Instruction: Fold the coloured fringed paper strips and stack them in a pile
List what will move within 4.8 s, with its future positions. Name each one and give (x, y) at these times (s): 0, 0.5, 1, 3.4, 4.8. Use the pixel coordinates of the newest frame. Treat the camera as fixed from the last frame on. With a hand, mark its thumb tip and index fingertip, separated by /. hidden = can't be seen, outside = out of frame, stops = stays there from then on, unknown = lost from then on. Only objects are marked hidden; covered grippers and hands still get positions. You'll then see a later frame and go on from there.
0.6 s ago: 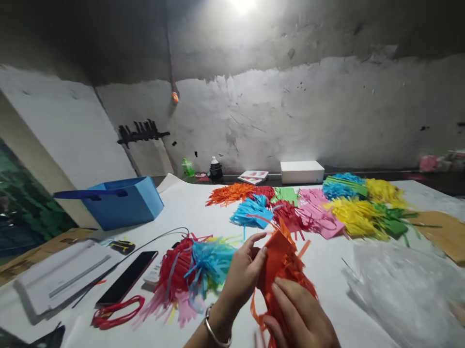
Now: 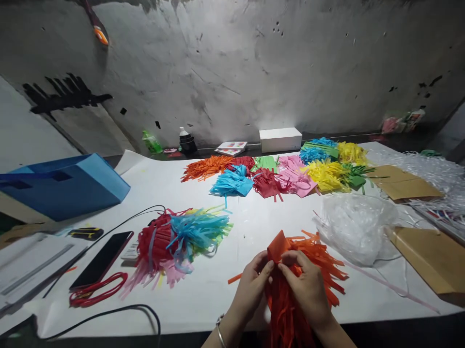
stack of orange fringed paper: (289, 278) (286, 283) (287, 283) (201, 190) (201, 190)
orange fringed paper strip: hidden hidden hidden (295, 258) (281, 271)
left hand: (277, 262)/(280, 253) (271, 256)/(278, 264) (274, 260)/(279, 257) (288, 260)/(288, 262) (249, 278)/(252, 255)
right hand: (281, 262)/(281, 259) (289, 268)/(278, 267) (288, 265)/(283, 269) unknown

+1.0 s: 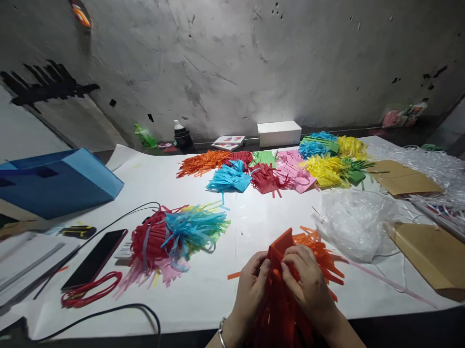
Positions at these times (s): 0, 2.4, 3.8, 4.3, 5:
stack of orange fringed paper: (285, 278) (197, 186) stops
orange fringed paper strip: hidden (293, 257) (279, 268) (277, 275) (282, 273)
left hand: (272, 260)/(277, 255) (286, 259)/(286, 260) (246, 277)/(249, 253) (246, 287)/(253, 285) (277, 297)/(282, 300)

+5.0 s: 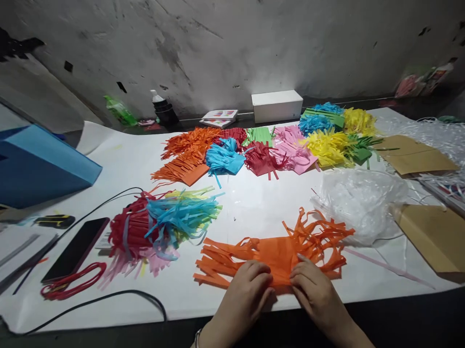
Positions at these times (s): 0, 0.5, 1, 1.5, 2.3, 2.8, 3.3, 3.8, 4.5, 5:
orange fringed paper strip: (276, 261) (276, 263) (277, 256) (275, 253) (268, 265) (273, 267) (272, 272) (270, 267) stops
orange fringed paper strip: hidden hidden (278, 278) (278, 278) (270, 292) stops
left hand: (270, 286)/(276, 288) (271, 289)/(276, 282) (260, 257)/(262, 266) (258, 244)/(258, 250) (234, 273)/(248, 252) (268, 270)/(270, 272) (261, 276)/(265, 282) (255, 263)/(257, 267) (260, 268)/(264, 271) (255, 261)/(258, 263)
right hand: (296, 279)/(290, 288) (294, 276)/(288, 283) (291, 252)/(290, 257) (288, 263)/(279, 261) (296, 268)/(286, 269) (287, 271)/(277, 269) (291, 274)/(283, 277) (282, 258)/(280, 260) (282, 264)/(279, 273) (285, 255)/(282, 261)

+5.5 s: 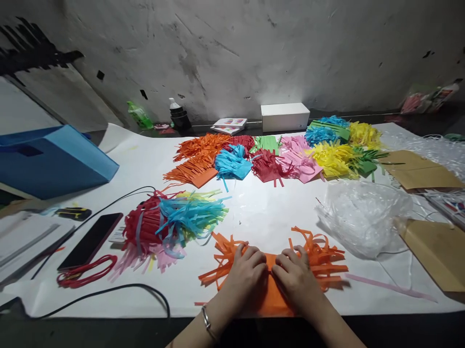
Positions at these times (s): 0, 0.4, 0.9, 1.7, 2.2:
orange fringed paper strip: (270, 271) (274, 272) (274, 268) (416, 247) (383, 301)
left hand: (267, 267)/(265, 272) (264, 267)/(264, 271) (269, 268)/(267, 271) (259, 247)/(261, 244) (408, 314)/(383, 318)
right hand: (276, 267)/(277, 277) (287, 269)/(284, 276) (286, 264)/(281, 270) (448, 263)/(439, 257) (399, 313)/(380, 293)

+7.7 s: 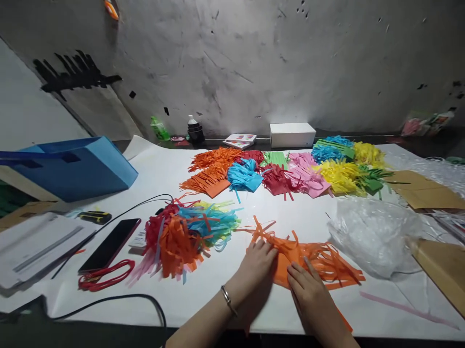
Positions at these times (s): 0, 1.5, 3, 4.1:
orange fringed paper strip: (291, 263) (289, 281) (283, 275) (282, 290)
left hand: (274, 257)/(277, 255) (279, 293)/(288, 297) (282, 282)/(288, 287) (277, 284)/(281, 290)
right hand: (291, 281)/(281, 275) (402, 297)/(394, 277) (297, 287)/(288, 280) (290, 288)/(288, 290)

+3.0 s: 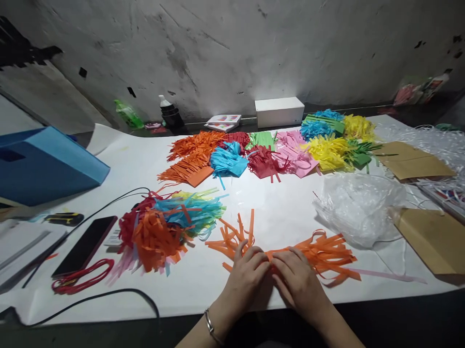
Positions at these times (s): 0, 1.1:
orange fringed paper strip: (271, 256) (269, 270)

